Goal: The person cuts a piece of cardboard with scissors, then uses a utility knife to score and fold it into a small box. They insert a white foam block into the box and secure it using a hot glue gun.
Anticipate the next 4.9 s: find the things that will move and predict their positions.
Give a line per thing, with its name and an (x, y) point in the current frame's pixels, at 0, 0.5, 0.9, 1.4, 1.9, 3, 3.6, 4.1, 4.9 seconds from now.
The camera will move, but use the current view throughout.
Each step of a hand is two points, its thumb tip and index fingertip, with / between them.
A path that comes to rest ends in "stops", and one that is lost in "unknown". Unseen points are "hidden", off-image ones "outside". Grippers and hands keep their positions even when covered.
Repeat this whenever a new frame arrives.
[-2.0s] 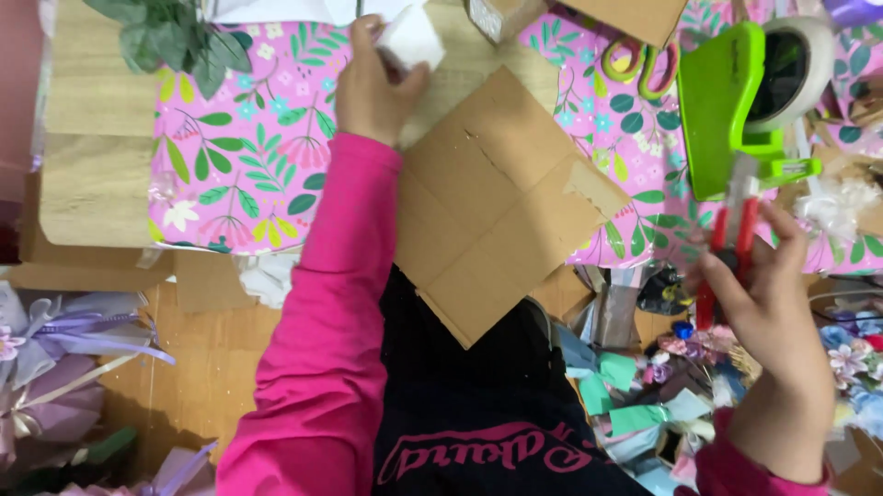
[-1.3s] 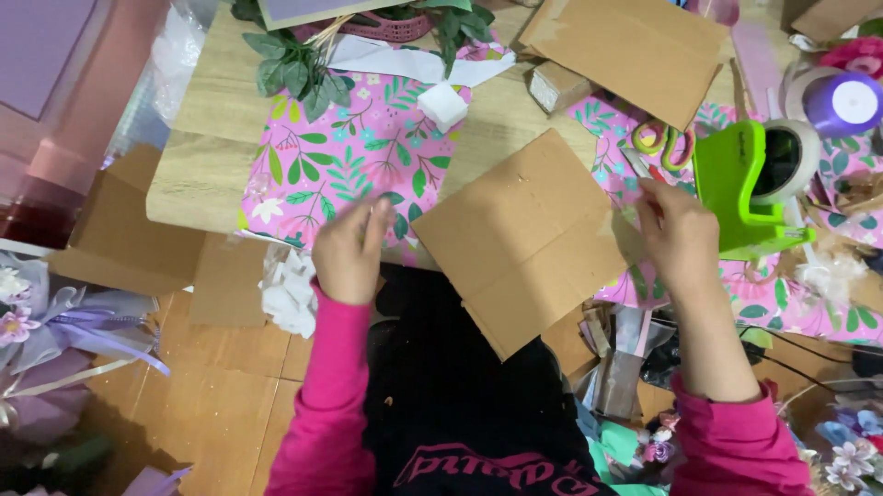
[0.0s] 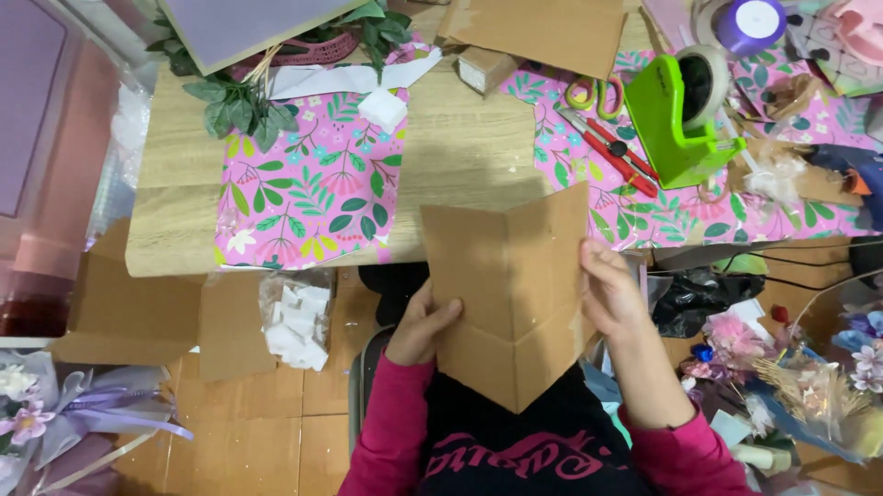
creased brown cardboard sheet: (510, 296) (541, 312) (545, 330) (543, 324) (548, 357) (545, 334) (485, 346) (480, 338) (478, 285)
green-handled scissors: (596, 85) (596, 85) (596, 85) (596, 85) (596, 85) (596, 85) (580, 93) (600, 86) (619, 423)
left hand: (463, 299)/(465, 265) (499, 298)/(513, 303) (521, 283)/(528, 272) (523, 299)/(463, 216) (538, 298)/(528, 233) (535, 290)/(533, 280) (480, 294)/(476, 299) (408, 267)/(416, 258) (411, 223)/(422, 209)
right hand: (585, 252)/(578, 255) (584, 247)/(591, 275) (581, 230)/(596, 286) (581, 231)/(584, 241) (569, 236)/(574, 285) (569, 256)/(562, 299) (579, 90)/(605, 85) (601, 91)/(622, 104) (647, 480)/(607, 435)

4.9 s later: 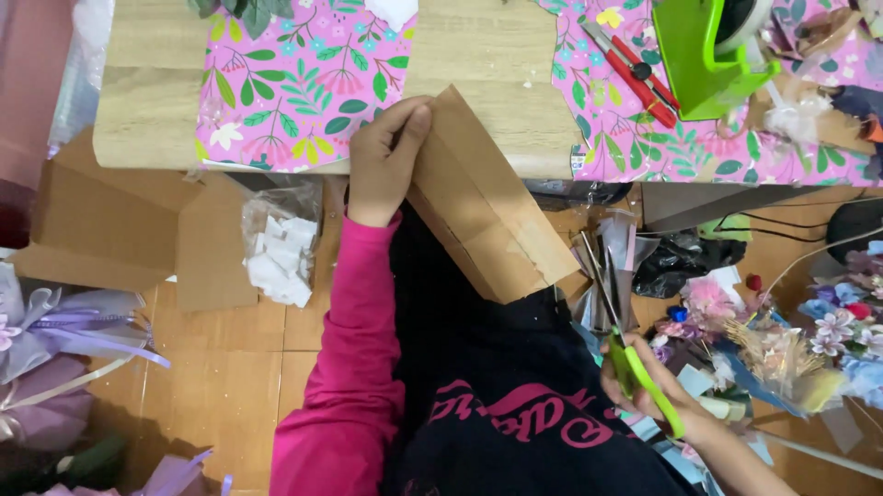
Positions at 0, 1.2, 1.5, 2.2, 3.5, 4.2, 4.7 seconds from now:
creased brown cardboard sheet: (486, 200) (498, 198) (494, 198) (505, 210) (488, 237) (491, 245) (493, 247)
green-handled scissors: (620, 340) (580, 304) (578, 303) (572, 296) (551, 292) (556, 276) (558, 290)
left hand: (424, 112)/(435, 101) (446, 110)/(456, 103) (444, 109)/(453, 101) (457, 121)/(468, 105) (469, 160)/(474, 138) (459, 163)/(461, 142) (451, 161)/(458, 144)
right hand: (643, 392)/(601, 356) (578, 362)/(571, 337) (571, 366)/(570, 341) (558, 356)/(562, 329) (584, 358)/(567, 349) (583, 343)/(585, 356) (556, 360)/(572, 358)

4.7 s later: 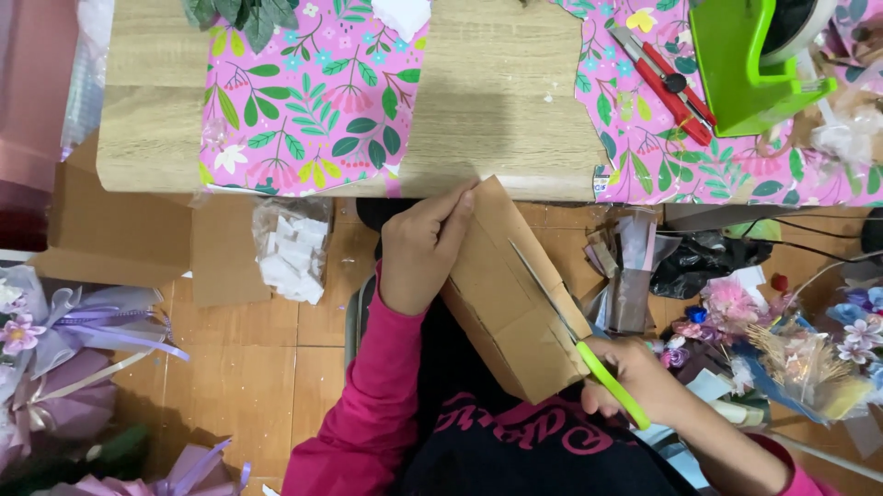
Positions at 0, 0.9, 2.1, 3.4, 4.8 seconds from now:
creased brown cardboard sheet: (510, 292) (500, 302) (519, 268) (514, 243) (522, 171)
green-handled scissors: (579, 343) (585, 350) (569, 299) (561, 228) (631, 68)
left hand: (466, 200)/(474, 179) (488, 202)/(497, 182) (473, 184)/(478, 150) (477, 137)/(455, 71) (496, 18)/outside
right hand: (573, 395)/(591, 395) (673, 376)/(562, 387) (554, 353)/(573, 343) (549, 288)/(574, 269) (608, 129)/(647, 100)

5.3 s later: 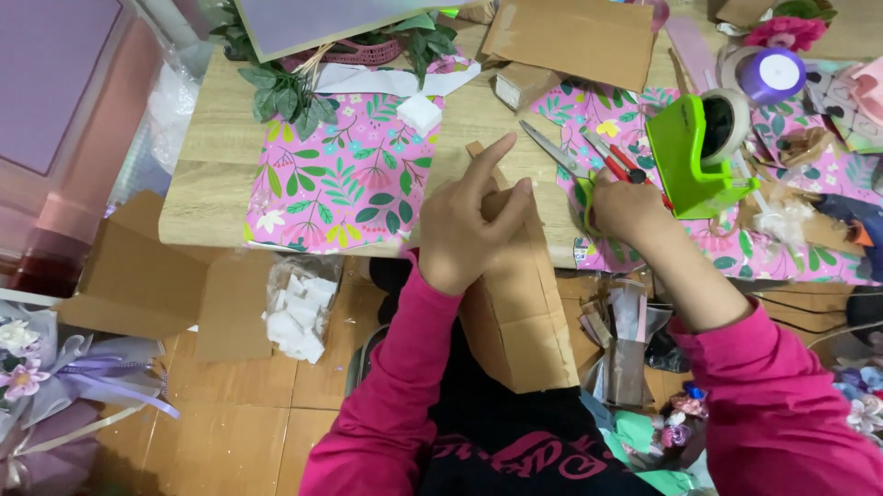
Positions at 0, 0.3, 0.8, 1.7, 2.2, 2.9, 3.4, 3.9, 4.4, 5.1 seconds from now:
creased brown cardboard sheet: (519, 292) (474, 336) (431, 306) (516, 280) (530, 296) (472, 300) (445, 302) (561, 320) (574, 333) (619, 339)
white foam block: (419, 113) (419, 113) (419, 113) (419, 113) (419, 113) (419, 113) (422, 112) (612, 322) (643, 321) (641, 339)
narrow cardboard strip: (477, 153) (477, 153) (485, 172) (524, 169) stops
left hand: (522, 190)/(511, 140) (448, 225)/(429, 181) (383, 251)/(365, 221) (521, 311)/(482, 236) (530, 354)/(508, 254) (504, 340)/(459, 268) (473, 342)/(424, 266) (581, 393)/(573, 281) (571, 402)/(570, 290) (627, 406)/(639, 298)
right hand: (606, 208)/(608, 181) (594, 198)/(604, 180) (494, 205)/(506, 175) (562, 355)/(570, 270) (538, 324)/(570, 274) (534, 329)/(509, 277) (414, 132)/(429, 100) (616, 351)/(634, 296) (663, 354)/(635, 302) (643, 363)/(674, 325)

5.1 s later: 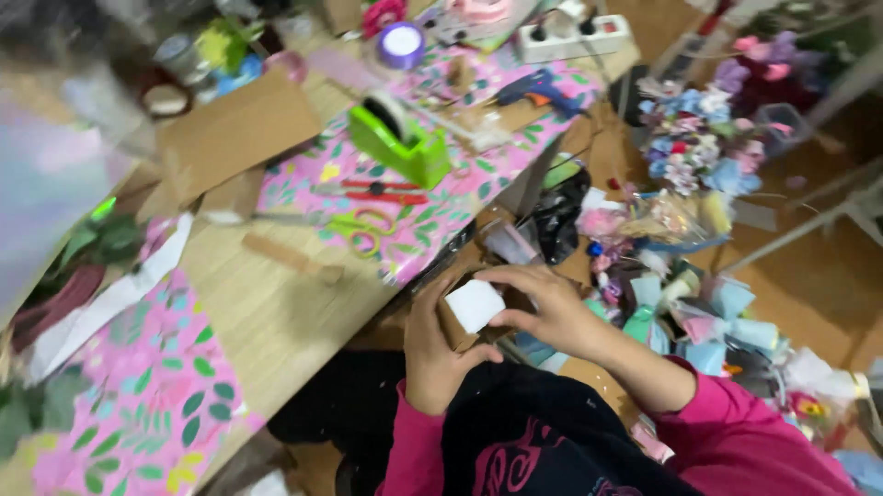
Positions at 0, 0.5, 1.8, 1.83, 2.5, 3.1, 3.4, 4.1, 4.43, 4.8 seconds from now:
creased brown cardboard sheet: (458, 322) (506, 315) (462, 318) (461, 319) (461, 318) (468, 311) (479, 311) (446, 342) (436, 333) (423, 332)
white foam block: (475, 304) (544, 296) (418, 322) (414, 323) (430, 305) (450, 293) (464, 296) (413, 342) (390, 329) (344, 302)
left hand: (505, 364)/(444, 280) (536, 342)/(499, 267) (488, 340)/(430, 308) (482, 341)/(424, 309) (476, 316)/(419, 293) (488, 350)/(433, 283) (483, 348)/(444, 281) (457, 397)/(420, 321) (446, 379)/(402, 305) (404, 349)/(368, 285)
right hand: (489, 321)/(480, 276) (531, 315)/(524, 274) (485, 328)/(487, 272) (496, 323)/(489, 262) (488, 334)/(483, 285) (485, 325)/(490, 282) (483, 338)/(502, 280) (467, 394)/(456, 307) (449, 366)/(435, 294) (427, 296)/(408, 256)

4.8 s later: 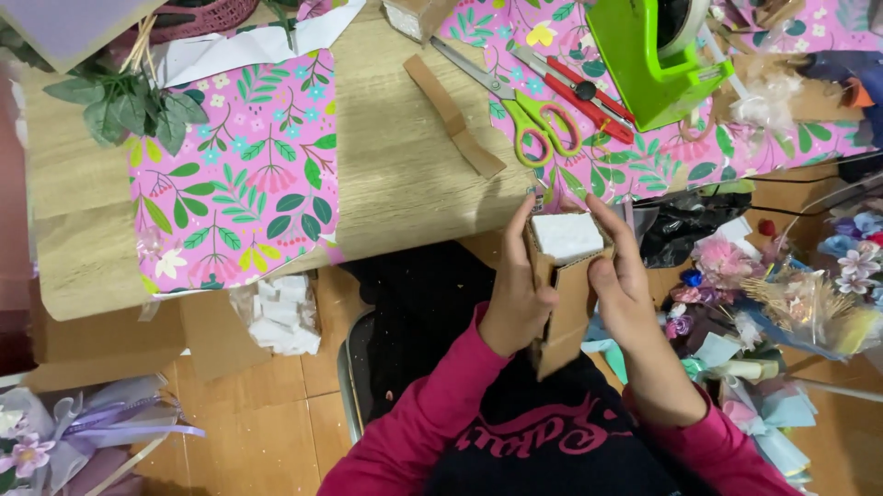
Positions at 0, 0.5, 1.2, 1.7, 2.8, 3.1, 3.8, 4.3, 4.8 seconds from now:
creased brown cardboard sheet: (567, 292) (585, 263) (565, 261) (582, 261) (585, 276) (576, 266) (545, 302) (545, 285) (546, 275)
white foam block: (567, 236) (547, 248) (589, 274) (576, 288) (572, 293) (549, 276) (539, 279) (545, 272) (548, 246)
left hand: (552, 306)/(529, 198) (558, 272)/(501, 215) (576, 359)/(532, 236) (595, 332)/(551, 269) (589, 316)/(562, 261) (572, 309)/(529, 251) (559, 308)/(515, 251) (510, 313)/(497, 238) (556, 283)/(515, 225)
right hand: (602, 261)/(595, 195) (587, 353)/(563, 324) (604, 300)/(574, 269) (566, 323)/(559, 311) (560, 316)/(552, 294) (571, 326)/(549, 284) (582, 344)/(575, 239) (564, 325)/(572, 228) (573, 278)/(576, 223)

